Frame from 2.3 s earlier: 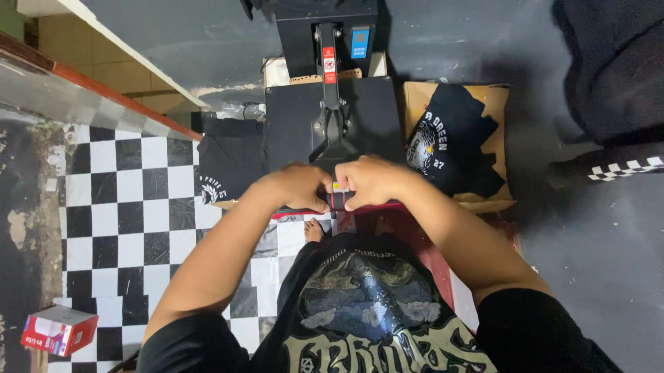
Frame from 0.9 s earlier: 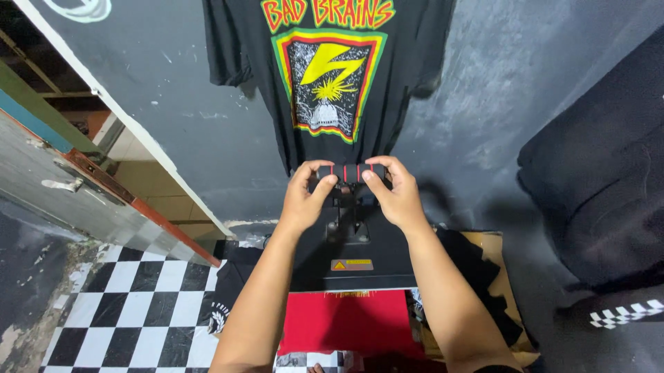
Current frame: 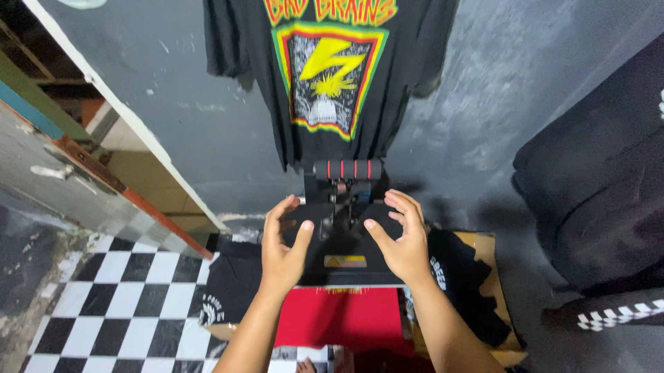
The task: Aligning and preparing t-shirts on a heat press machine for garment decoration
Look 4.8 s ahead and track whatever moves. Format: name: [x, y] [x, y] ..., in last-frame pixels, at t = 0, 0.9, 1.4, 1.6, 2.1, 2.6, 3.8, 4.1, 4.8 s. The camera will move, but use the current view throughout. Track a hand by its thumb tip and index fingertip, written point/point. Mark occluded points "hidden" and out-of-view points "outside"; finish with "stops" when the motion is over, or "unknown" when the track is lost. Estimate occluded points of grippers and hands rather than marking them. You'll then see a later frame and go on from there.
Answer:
red Santana t-shirt: [340, 319] [334, 264] [333, 263] [335, 263] [331, 263] [331, 261] [335, 264] [334, 265] [333, 251]
left hand: [310, 223]/[293, 198] [325, 292]/[323, 278] [275, 300]/[264, 285] [266, 297]/[260, 292] [260, 294]/[252, 296] [253, 291]/[248, 294] [268, 305]/[266, 284] [265, 296]/[256, 300] [316, 301]/[308, 274]
right hand: [368, 221]/[388, 194] [333, 279]/[330, 263] [370, 296]/[373, 287] [385, 293]/[383, 286] [387, 290]/[395, 277] [393, 292]/[392, 280] [379, 306]/[383, 291] [402, 297]/[403, 292] [347, 307]/[348, 272]

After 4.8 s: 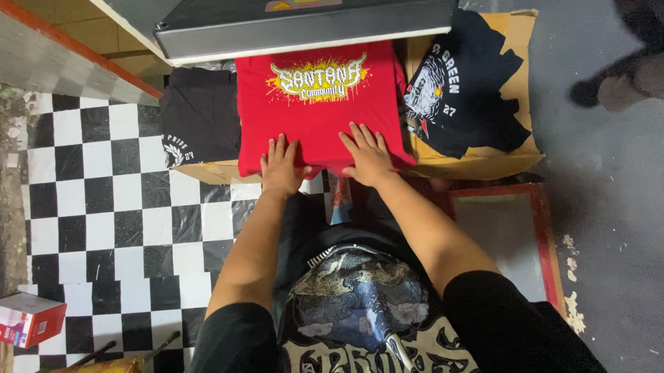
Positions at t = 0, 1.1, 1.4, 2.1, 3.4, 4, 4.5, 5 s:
red Santana t-shirt: [320, 110] [321, 122] [315, 135] [306, 150] [290, 175] [320, 213] [323, 211] [307, 187]
left hand: [310, 169]/[296, 141] [248, 160]/[246, 162] [232, 163]/[235, 162] [262, 186]/[258, 189] [234, 172]/[192, 153] [301, 187]/[307, 189] [308, 197]/[306, 190] [282, 183]/[281, 167]
right hand: [344, 170]/[341, 133] [407, 134]/[410, 136] [371, 126]/[396, 128] [353, 127]/[364, 113] [307, 167]/[302, 158] [332, 180]/[333, 175] [327, 186]/[328, 184] [327, 181]/[322, 168]

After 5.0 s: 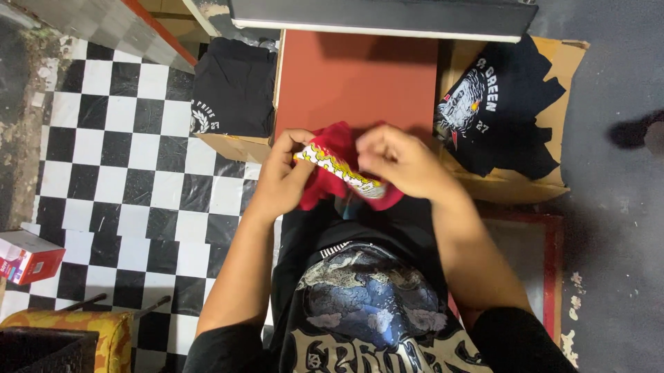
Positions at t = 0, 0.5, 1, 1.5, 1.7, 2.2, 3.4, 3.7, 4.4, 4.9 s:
red Santana t-shirt: [340, 168] [343, 167] [341, 174] [341, 172] [347, 173] [334, 162] [331, 170] [336, 169] [327, 165] [333, 111]
left hand: [315, 159]/[318, 143] [315, 181]/[316, 149] [326, 156]/[338, 156] [335, 166]/[329, 160] [339, 175]/[327, 162] [323, 154]/[305, 144] [312, 164]/[311, 121] [315, 164]/[300, 153] [258, 166]/[252, 152] [280, 88]/[252, 44]
right hand: [361, 165]/[357, 151] [358, 147]/[358, 130] [353, 149]/[352, 128] [352, 161]/[349, 144] [350, 161]/[350, 151] [359, 156]/[364, 146] [355, 155]/[350, 141] [356, 158]/[360, 146] [376, 143]/[378, 129] [383, 83]/[387, 56]

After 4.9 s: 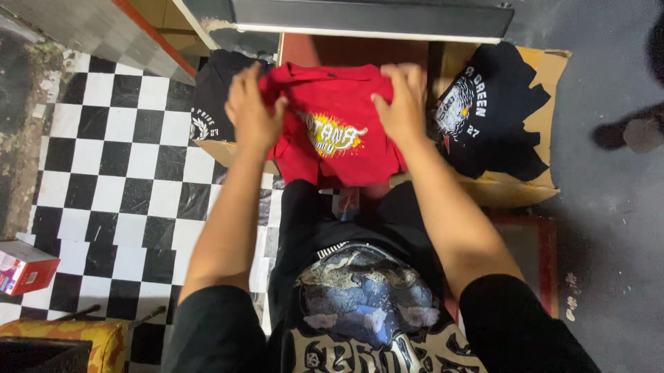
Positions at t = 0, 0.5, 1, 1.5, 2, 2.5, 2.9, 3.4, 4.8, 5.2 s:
red Santana t-shirt: [332, 124] [342, 128] [338, 133] [338, 136] [332, 132] [322, 134] [265, 137] [261, 157] [294, 133] [263, 149]
left hand: [281, 103]/[256, 63] [326, 163]/[309, 169] [291, 155]/[292, 162] [280, 141]/[271, 150] [260, 143]/[254, 139] [234, 152]/[236, 152] [127, 141]/[106, 136] [109, 159]/[111, 160] [155, 135]/[145, 128] [108, 148]/[100, 149]
right hand: [378, 98]/[381, 73] [373, 173]/[385, 174] [386, 140]/[391, 141] [383, 148]/[396, 145] [379, 129]/[383, 130] [368, 127]/[362, 136] [379, 106]/[374, 73] [371, 97]/[370, 88] [418, 101]/[422, 82] [410, 115]/[411, 105]

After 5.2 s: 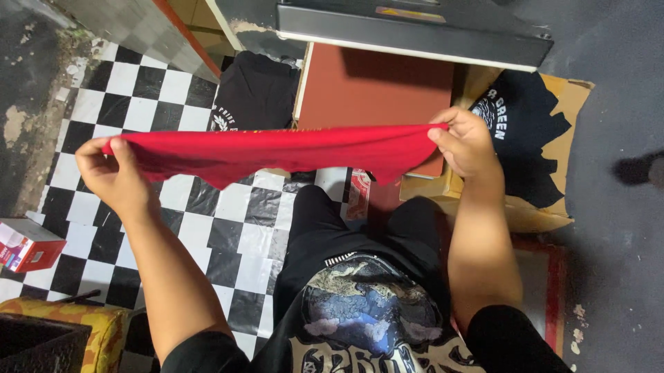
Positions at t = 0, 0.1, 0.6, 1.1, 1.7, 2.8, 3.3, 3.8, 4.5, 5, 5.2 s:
red Santana t-shirt: [280, 152] [288, 153] [316, 167] [325, 169] [352, 169] [335, 152] [344, 153] [355, 150] [419, 144] [467, 187] [470, 193]
left hand: [127, 137]/[120, 138] [150, 137]/[142, 141] [310, 132]/[303, 133] [320, 135]/[326, 136] [314, 163]/[308, 148] [299, 110]/[284, 104] [281, 106]/[271, 108] [301, 120]/[293, 110] [376, 106]/[371, 93] [448, 149]/[448, 143] [494, 123]/[496, 115]
right hand: [431, 131]/[432, 121] [416, 122]/[418, 115] [323, 134]/[325, 125] [330, 152]/[329, 127] [379, 134]/[376, 122] [385, 145]/[384, 135] [391, 132]/[394, 127] [407, 144]/[412, 130] [462, 141]/[472, 129] [481, 162]/[482, 151] [512, 135]/[514, 129]

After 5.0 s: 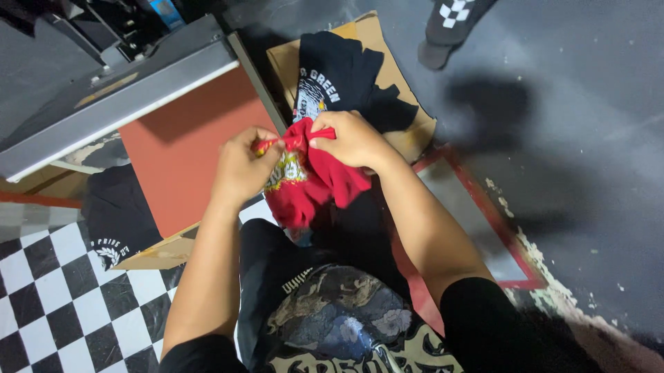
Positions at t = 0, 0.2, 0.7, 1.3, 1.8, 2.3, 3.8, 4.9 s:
red Santana t-shirt: [309, 174] [326, 172] [344, 41] [331, 103] stops
black Pride 27 t-shirt: [119, 216] [119, 216] [119, 216] [119, 216] [119, 216] [119, 216] [174, 194] [128, 233]
left hand: [280, 151]/[277, 145] [308, 104]/[304, 96] [297, 84]/[294, 56] [255, 192]/[256, 181] [293, 344]/[304, 333] [232, 319]/[225, 307] [207, 230]/[218, 234] [107, 236]/[99, 234]
right hand: [314, 144]/[310, 134] [333, 102]/[332, 96] [389, 79]/[381, 76] [287, 171]/[283, 166] [227, 207]/[221, 202] [229, 209]/[223, 205] [183, 242]/[183, 239] [139, 243]/[128, 233]

